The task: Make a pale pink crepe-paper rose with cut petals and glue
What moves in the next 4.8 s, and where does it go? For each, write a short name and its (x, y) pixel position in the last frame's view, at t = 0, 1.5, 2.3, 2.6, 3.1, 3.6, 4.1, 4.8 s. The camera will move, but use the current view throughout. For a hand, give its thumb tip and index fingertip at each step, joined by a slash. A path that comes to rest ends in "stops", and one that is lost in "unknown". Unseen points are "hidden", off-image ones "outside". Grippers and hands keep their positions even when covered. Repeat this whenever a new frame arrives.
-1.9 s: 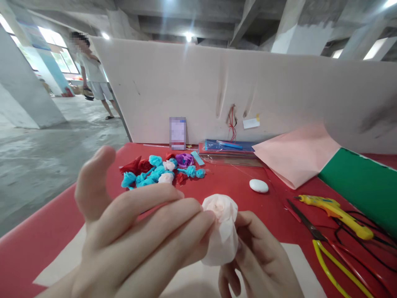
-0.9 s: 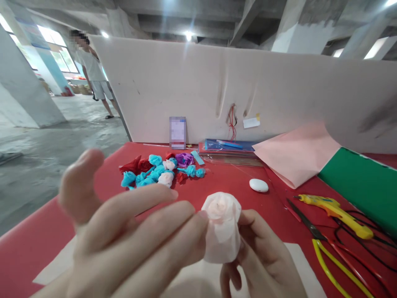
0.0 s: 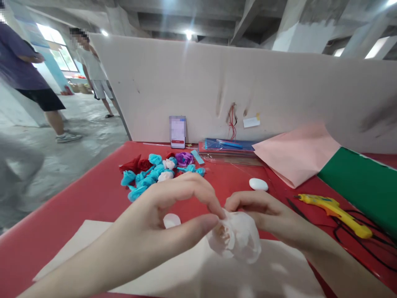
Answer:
pale pink crepe-paper rose on wire stem: (234, 237) (224, 241) (228, 237) (229, 211) (236, 208) (240, 206) (240, 196) (236, 206)
left hand: (217, 217)/(221, 228) (211, 214)/(214, 230) (217, 206)/(223, 224) (213, 190)/(220, 185) (219, 197)/(222, 187) (220, 198)/(222, 192) (221, 199)/(219, 192) (212, 205)/(221, 205)
right hand: (232, 218)/(228, 224) (233, 224)/(229, 235) (232, 218)/(228, 225) (235, 203)/(228, 203) (234, 204)/(230, 202) (235, 202)/(223, 203) (237, 203)/(239, 218) (237, 201)/(227, 222)

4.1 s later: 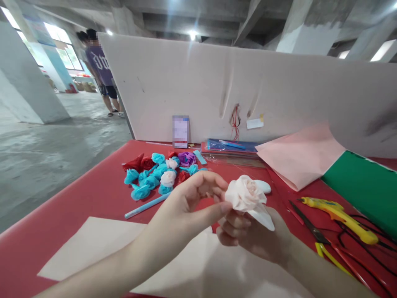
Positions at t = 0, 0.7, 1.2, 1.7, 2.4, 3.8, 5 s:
pale pink crepe-paper rose on wire stem: (247, 198) (243, 207) (241, 206) (241, 207) (245, 208) (245, 204) (248, 232)
left hand: (227, 200)/(226, 193) (219, 206)/(228, 206) (212, 195)/(226, 201) (221, 197)/(225, 210) (233, 208)/(227, 208) (223, 193)/(230, 204) (238, 209)/(249, 220)
right hand: (244, 204)/(246, 220) (244, 202)/(233, 223) (241, 205)/(239, 226) (238, 205)/(234, 223) (239, 209)/(231, 222) (244, 199)/(234, 215) (239, 214)/(242, 225)

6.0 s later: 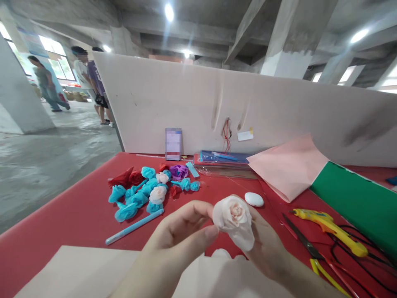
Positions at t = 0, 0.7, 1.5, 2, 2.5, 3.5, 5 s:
pale pink crepe-paper rose on wire stem: (233, 219) (234, 221) (225, 207) (237, 225) (238, 220) (240, 226) (212, 221)
left hand: (220, 223)/(221, 226) (214, 212)/(213, 225) (218, 211)/(221, 219) (222, 225)/(224, 243) (202, 220)/(225, 248) (229, 242)/(233, 242) (166, 268)/(174, 264)
right hand: (235, 214)/(225, 218) (234, 216)/(226, 225) (227, 212)/(226, 211) (231, 226)/(230, 224) (241, 223)/(237, 230) (241, 235)/(242, 236) (227, 238)/(232, 248)

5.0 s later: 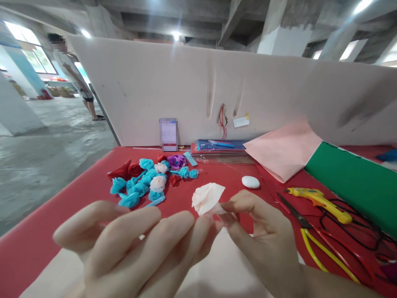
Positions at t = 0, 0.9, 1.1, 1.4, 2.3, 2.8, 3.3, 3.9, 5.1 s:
pale pink crepe-paper rose on wire stem: (208, 199) (219, 248) (218, 253) (218, 251) (216, 239) (213, 247) (200, 254) (214, 194) (207, 201)
left hand: (169, 242)/(174, 237) (210, 231)/(217, 239) (208, 235)/(213, 245) (202, 233)/(209, 241) (215, 212)/(222, 228) (220, 238)/(234, 238) (207, 251)/(217, 241) (212, 202)/(209, 207) (215, 214)/(198, 229)
right hand: (223, 213)/(227, 220) (218, 229)/(215, 235) (219, 235)/(216, 240) (219, 233)/(217, 241) (222, 229)/(216, 236) (221, 237)/(219, 244) (211, 250)/(219, 262) (220, 200)/(226, 217) (215, 211)/(217, 230)

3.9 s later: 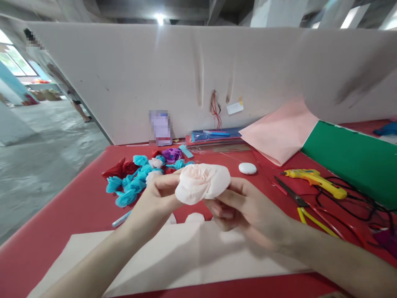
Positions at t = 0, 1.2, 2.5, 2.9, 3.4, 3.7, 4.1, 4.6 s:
pale pink crepe-paper rose on wire stem: (202, 183) (196, 191) (204, 170) (203, 174) (199, 184) (197, 187) (191, 184) (199, 173)
left hand: (201, 191)/(199, 196) (204, 202)/(191, 219) (203, 188)/(211, 200) (204, 189)/(207, 213) (210, 207)/(206, 220) (216, 212)/(208, 227) (206, 196)/(201, 220) (205, 187)/(204, 210)
right hand: (208, 188)/(215, 205) (204, 200)/(206, 218) (204, 191)/(197, 196) (205, 196)/(203, 215) (212, 211)/(209, 232) (213, 215)/(214, 234) (201, 206)/(199, 223) (206, 191)/(207, 211)

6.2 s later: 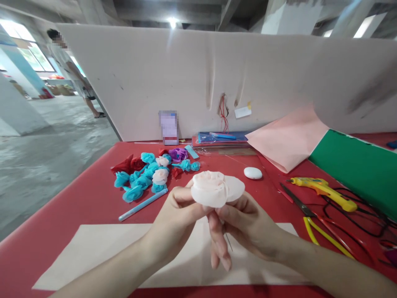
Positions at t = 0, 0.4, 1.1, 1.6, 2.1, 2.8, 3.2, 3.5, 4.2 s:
pale pink crepe-paper rose on wire stem: (215, 189) (215, 186) (214, 176) (209, 200) (206, 182) (224, 159) (212, 170) (205, 188) (209, 180)
left hand: (219, 200)/(210, 236) (217, 198)/(222, 207) (217, 189)/(222, 209) (229, 217)/(223, 230) (216, 194)/(218, 209) (211, 182)/(214, 178) (215, 187)/(220, 203) (218, 198)/(220, 227) (214, 189)/(215, 215)
right hand: (220, 207)/(215, 235) (217, 205)/(218, 223) (219, 190)/(225, 212) (226, 210)/(231, 241) (215, 198)/(213, 217) (226, 179)/(226, 197) (221, 184)/(224, 205) (218, 202)/(220, 226) (212, 196)/(213, 216)

